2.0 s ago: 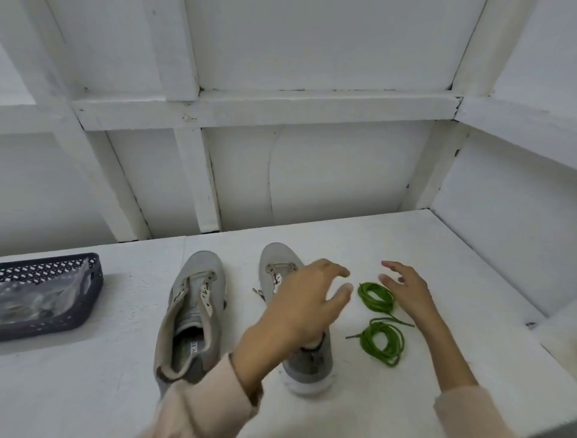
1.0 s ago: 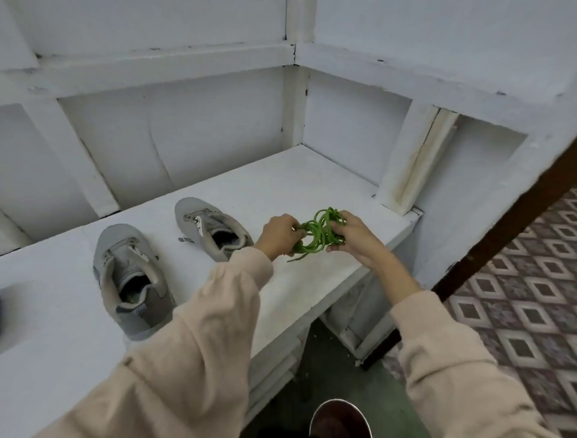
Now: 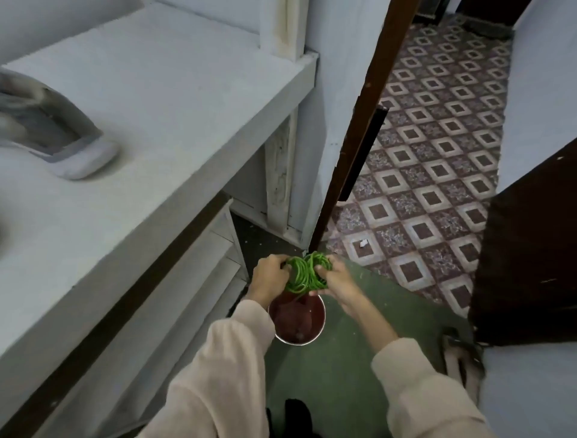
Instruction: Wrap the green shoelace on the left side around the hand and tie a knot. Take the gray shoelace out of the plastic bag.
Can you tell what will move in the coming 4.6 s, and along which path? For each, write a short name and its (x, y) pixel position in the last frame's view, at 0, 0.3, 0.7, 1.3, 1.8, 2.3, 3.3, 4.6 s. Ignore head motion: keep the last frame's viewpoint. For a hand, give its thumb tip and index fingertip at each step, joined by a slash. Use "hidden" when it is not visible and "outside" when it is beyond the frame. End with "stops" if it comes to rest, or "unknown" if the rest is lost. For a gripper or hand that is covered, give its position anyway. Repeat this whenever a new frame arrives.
green shoelace bundle: (307, 273) (302, 302) (294, 321) hidden hidden hidden hidden hidden
left hand: (288, 266)/(292, 258) (288, 291)/(286, 287) (280, 320)/(279, 321) outside outside outside unknown
right hand: (317, 267)/(314, 265) (311, 299)/(309, 296) (321, 320)/(320, 316) (99, 144)/(88, 133) outside outside outside outside

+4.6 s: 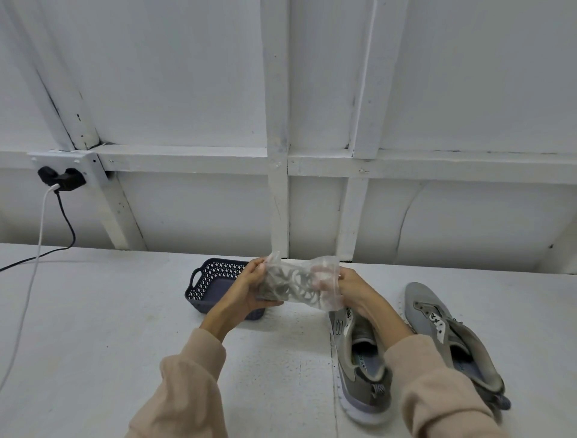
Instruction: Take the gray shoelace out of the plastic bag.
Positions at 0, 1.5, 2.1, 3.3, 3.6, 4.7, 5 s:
clear plastic bag: (298, 282) (238, 281) (259, 289) (279, 294) (277, 285) (232, 284) (230, 287)
gray shoelace: hidden (213, 295) (236, 299) (260, 296) (272, 292) (279, 359) (281, 383)
left hand: (269, 266)/(275, 263) (210, 283)/(214, 275) (231, 289)/(238, 282) (253, 280)/(265, 280) (243, 279)/(252, 273) (244, 298)/(245, 299) (240, 290)/(245, 279)
right hand: (308, 284)/(309, 272) (305, 333)/(307, 327) (301, 287)/(300, 281) (269, 303)/(266, 302) (283, 293)/(281, 294) (289, 357)/(286, 354) (288, 379)/(286, 367)

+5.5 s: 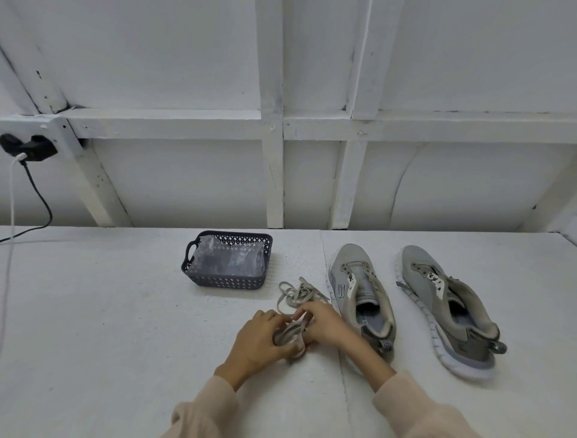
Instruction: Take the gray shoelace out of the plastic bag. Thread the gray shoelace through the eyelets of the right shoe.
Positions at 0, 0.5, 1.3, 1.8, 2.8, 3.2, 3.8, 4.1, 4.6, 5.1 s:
gray shoelace: (291, 337) (283, 316) (346, 248) (396, 255) (406, 268) (429, 266) (432, 267) (436, 267) (422, 265) (413, 258)
left hand: (302, 345)/(293, 318) (274, 306)/(280, 316) (330, 233)/(340, 230) (314, 234)/(323, 234) (236, 217)/(247, 213) (344, 185)/(355, 163) (407, 245)/(416, 249) (417, 264)/(416, 271) (413, 270)/(408, 277) (408, 262)/(406, 269)
right hand: (307, 336)/(295, 319) (301, 323)/(298, 305) (450, 262)/(445, 254) (565, 261)/(563, 260) unknown

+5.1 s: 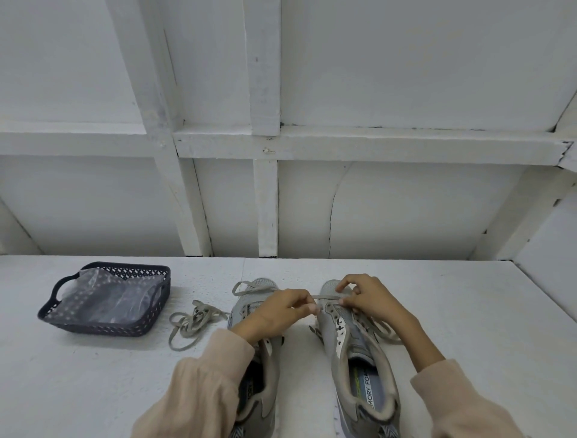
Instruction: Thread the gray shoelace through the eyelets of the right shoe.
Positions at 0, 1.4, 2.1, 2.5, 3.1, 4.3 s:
gray shoelace: (327, 297) (345, 269) stops
left hand: (315, 304)/(314, 312) (319, 310)/(326, 299) (317, 305)/(320, 306) (313, 301)/(315, 302) (322, 302)/(326, 302) (320, 301)/(328, 299)
right hand: (340, 302)/(338, 294) (360, 310)/(366, 306) (368, 305)/(360, 300) (364, 312)/(360, 301) stops

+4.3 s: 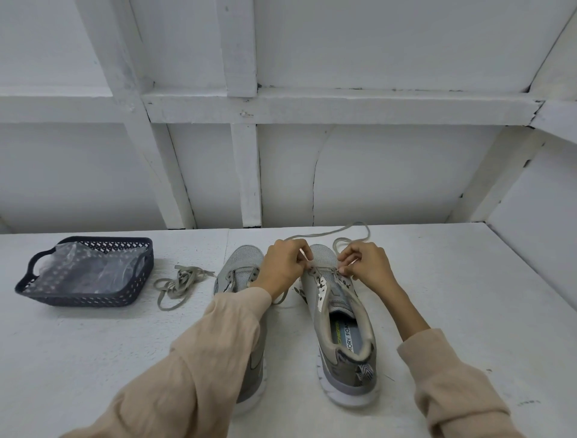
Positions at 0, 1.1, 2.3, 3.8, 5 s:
left hand: (304, 264)/(311, 261) (305, 264)/(306, 264) (323, 266)/(321, 260) (317, 255)/(315, 257) (325, 261)/(317, 254)
right hand: (342, 274)/(340, 263) (320, 274)/(322, 273) (324, 262)/(327, 264) (327, 266)/(328, 263) (322, 256)/(319, 254)

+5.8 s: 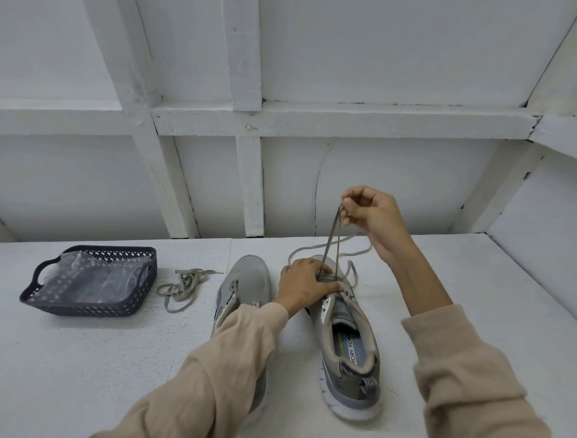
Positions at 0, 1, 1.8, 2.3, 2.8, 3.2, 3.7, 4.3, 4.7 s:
gray shoelace: (335, 239) (347, 251) (327, 234) (316, 235) (322, 250) (327, 255) (329, 252) (326, 208) (332, 239)
left hand: (345, 283)/(330, 274) (333, 271)/(329, 279) (333, 273)/(330, 280) (333, 272)/(334, 278) (333, 272)/(329, 278) (339, 278)/(337, 273) (334, 282)/(338, 275) stops
right hand: (344, 205)/(342, 200) (342, 264)/(347, 261) (314, 188)/(314, 190) (314, 215)/(312, 210) (326, 272)/(328, 270) (330, 268)/(337, 268) (322, 251)/(329, 254) (324, 154)/(327, 165) (322, 209)/(326, 219)

